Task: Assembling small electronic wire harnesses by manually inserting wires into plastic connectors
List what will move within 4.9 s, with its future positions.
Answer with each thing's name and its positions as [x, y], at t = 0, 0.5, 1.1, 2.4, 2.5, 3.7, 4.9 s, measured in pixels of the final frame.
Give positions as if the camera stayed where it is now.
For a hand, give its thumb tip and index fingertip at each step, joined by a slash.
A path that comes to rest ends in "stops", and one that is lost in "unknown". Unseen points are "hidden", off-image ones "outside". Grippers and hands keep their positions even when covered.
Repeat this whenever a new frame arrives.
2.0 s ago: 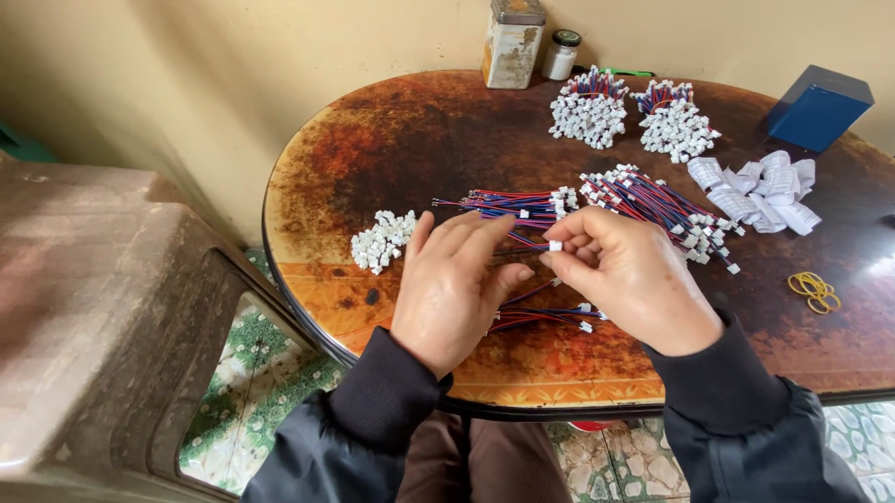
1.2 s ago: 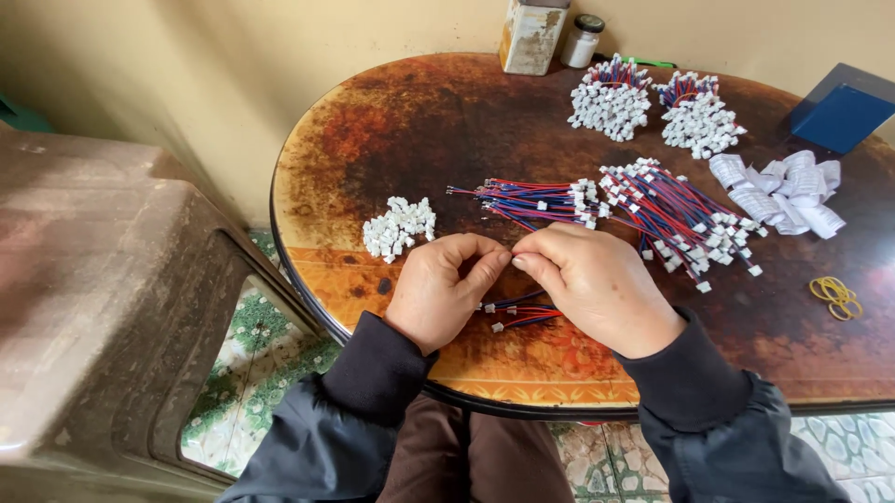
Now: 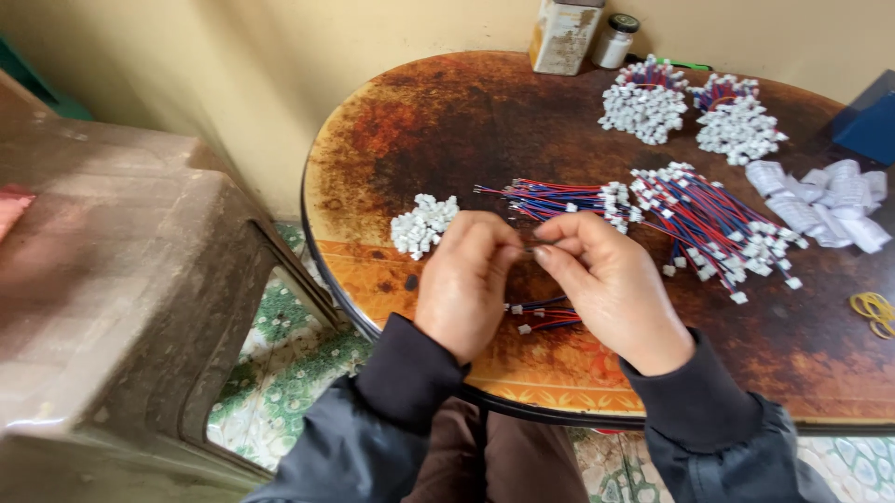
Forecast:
red and blue wire pair with white plug: [534, 247] [535, 261] [540, 255] [543, 257] [543, 256] [538, 275] [534, 280]
left hand: [516, 242]/[513, 247] [474, 209]/[473, 208] [462, 184]/[441, 186] [462, 242]/[457, 235] [469, 237]/[461, 229] [503, 228]/[513, 234] [511, 235]/[513, 246]
right hand: [545, 250]/[540, 233] [541, 237]/[538, 243] [549, 235]/[542, 235] [550, 236]/[543, 238] [551, 236]/[544, 238] [533, 251]/[530, 254] [530, 255]/[529, 261]

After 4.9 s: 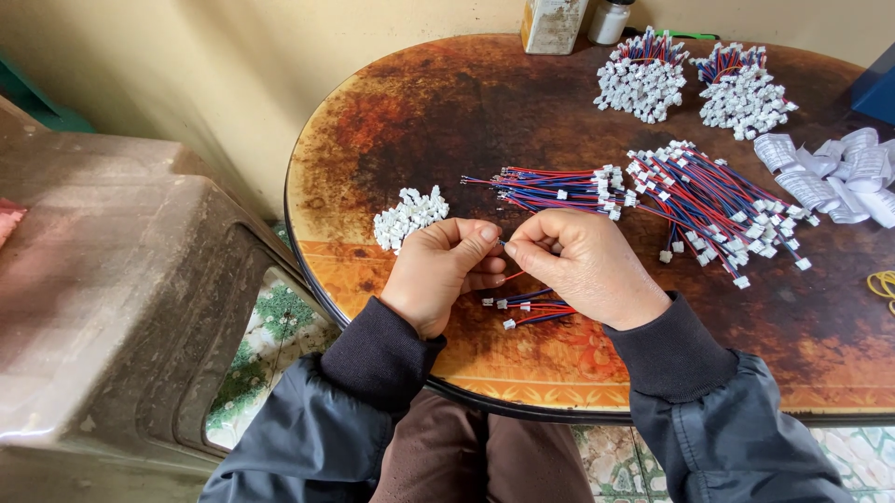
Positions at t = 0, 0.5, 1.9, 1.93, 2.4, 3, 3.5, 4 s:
red and blue wire pair with white plug: [517, 272] [515, 262] [528, 238] [528, 238] [529, 239] [504, 240] [549, 269] [546, 285]
right hand: [511, 247]/[511, 254] [511, 233]/[503, 238] [514, 229]/[516, 243] [513, 229]/[516, 243] [510, 230]/[515, 247] [504, 235]/[508, 244] [597, 195]/[597, 186] [558, 193]/[558, 192]

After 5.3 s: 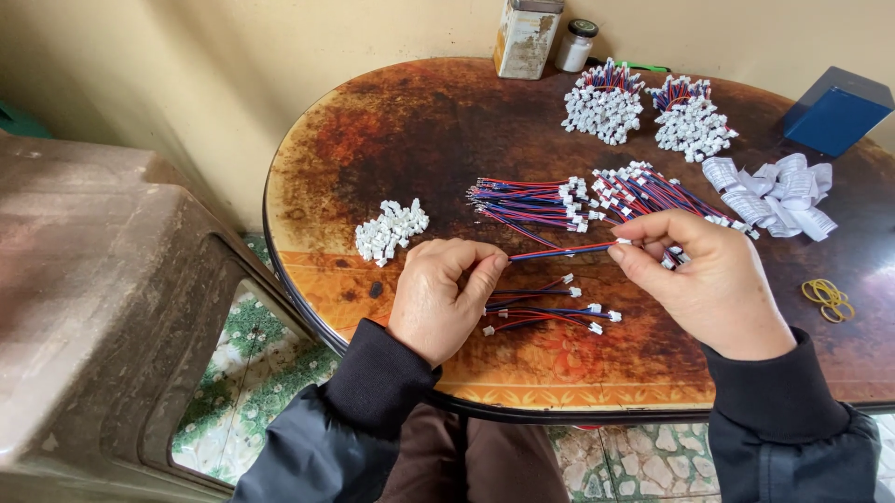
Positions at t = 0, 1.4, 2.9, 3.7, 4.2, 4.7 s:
red and blue wire pair with white plug: [562, 251] [539, 249] [482, 240] [495, 255] [484, 245] [494, 258]
left hand: [499, 257]/[501, 267] [472, 244]/[477, 249] [462, 241]/[469, 254] [473, 241]/[480, 251] [470, 241]/[476, 243] [389, 178]/[391, 176]
right hand: [617, 252]/[618, 238] [592, 201]/[576, 199] [492, 245]/[487, 247] [503, 238]/[490, 249] [490, 238]/[483, 240] [497, 235]/[487, 238]

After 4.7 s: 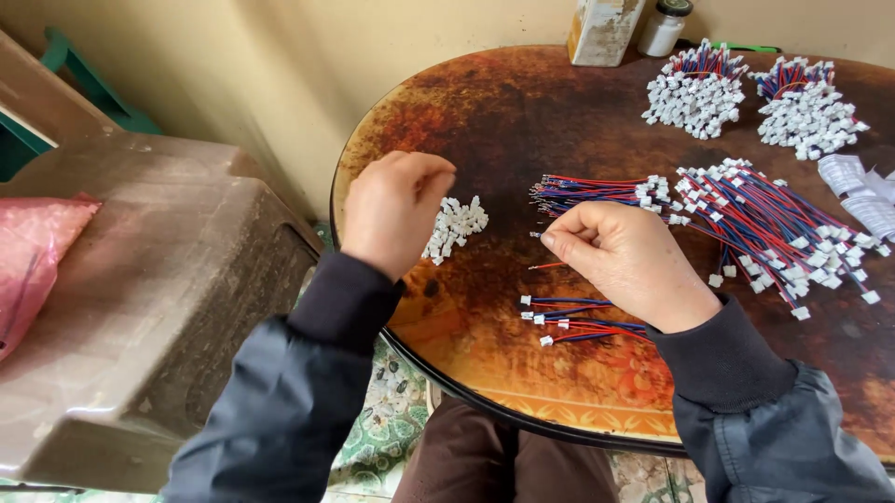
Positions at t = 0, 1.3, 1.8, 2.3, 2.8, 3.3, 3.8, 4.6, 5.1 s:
left hand: [449, 175]/[450, 172] [525, 235]/[528, 230] [528, 243]/[534, 238] stops
right hand: [559, 237]/[549, 239] [557, 247]/[551, 246] [552, 253]/[551, 252] [554, 254]/[553, 255] stops

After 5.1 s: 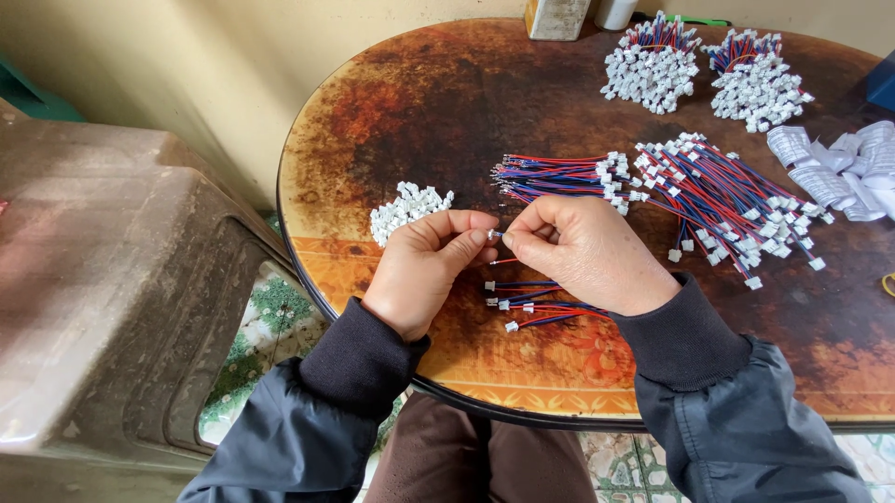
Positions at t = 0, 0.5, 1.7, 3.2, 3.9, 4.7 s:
red and blue wire pair with white plug: [510, 258] [505, 262] [501, 247] [504, 230] [502, 231] [498, 236]
right hand: [510, 239]/[511, 245] [504, 240]/[506, 247] [496, 238]/[493, 228] [505, 230]/[518, 242] [505, 231]/[518, 244] [499, 236]/[504, 241]

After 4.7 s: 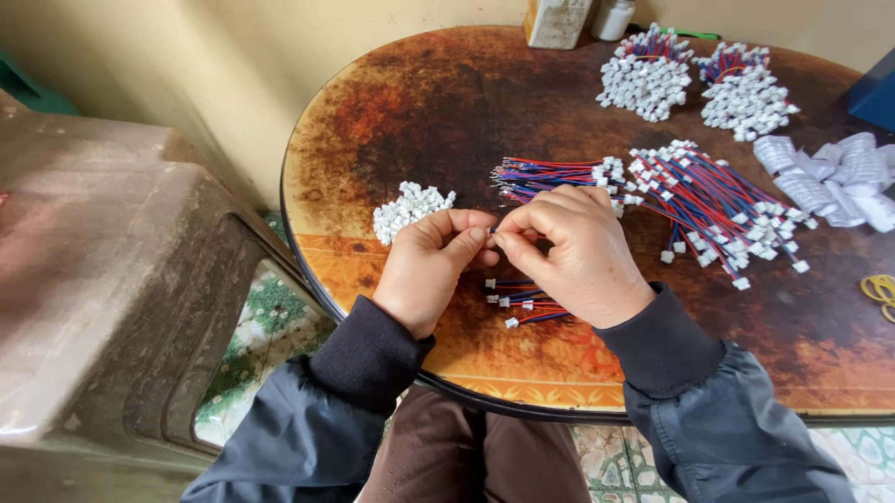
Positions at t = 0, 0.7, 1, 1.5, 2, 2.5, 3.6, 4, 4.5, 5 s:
red and blue wire pair with white plug: hidden [579, 230] [579, 229] [574, 257] [560, 248] [561, 251] [529, 242] [519, 229] [514, 226] [510, 236]
left hand: [485, 225]/[493, 222] [560, 250]/[571, 220] [554, 241]/[543, 208] [567, 269]/[562, 213] [548, 255]/[556, 261] [553, 262]/[557, 273] [500, 240]/[509, 250] [496, 230]/[501, 229] [494, 223]/[500, 231] [487, 218]/[496, 230]
right hand: [502, 233]/[508, 238] [596, 235]/[594, 227] [627, 240]/[617, 240] [623, 265]/[608, 270] [581, 243]/[567, 256] [581, 233]/[568, 245] [545, 232]/[542, 221] [541, 227]/[532, 236] [535, 230]/[529, 237] [526, 233]/[519, 237]

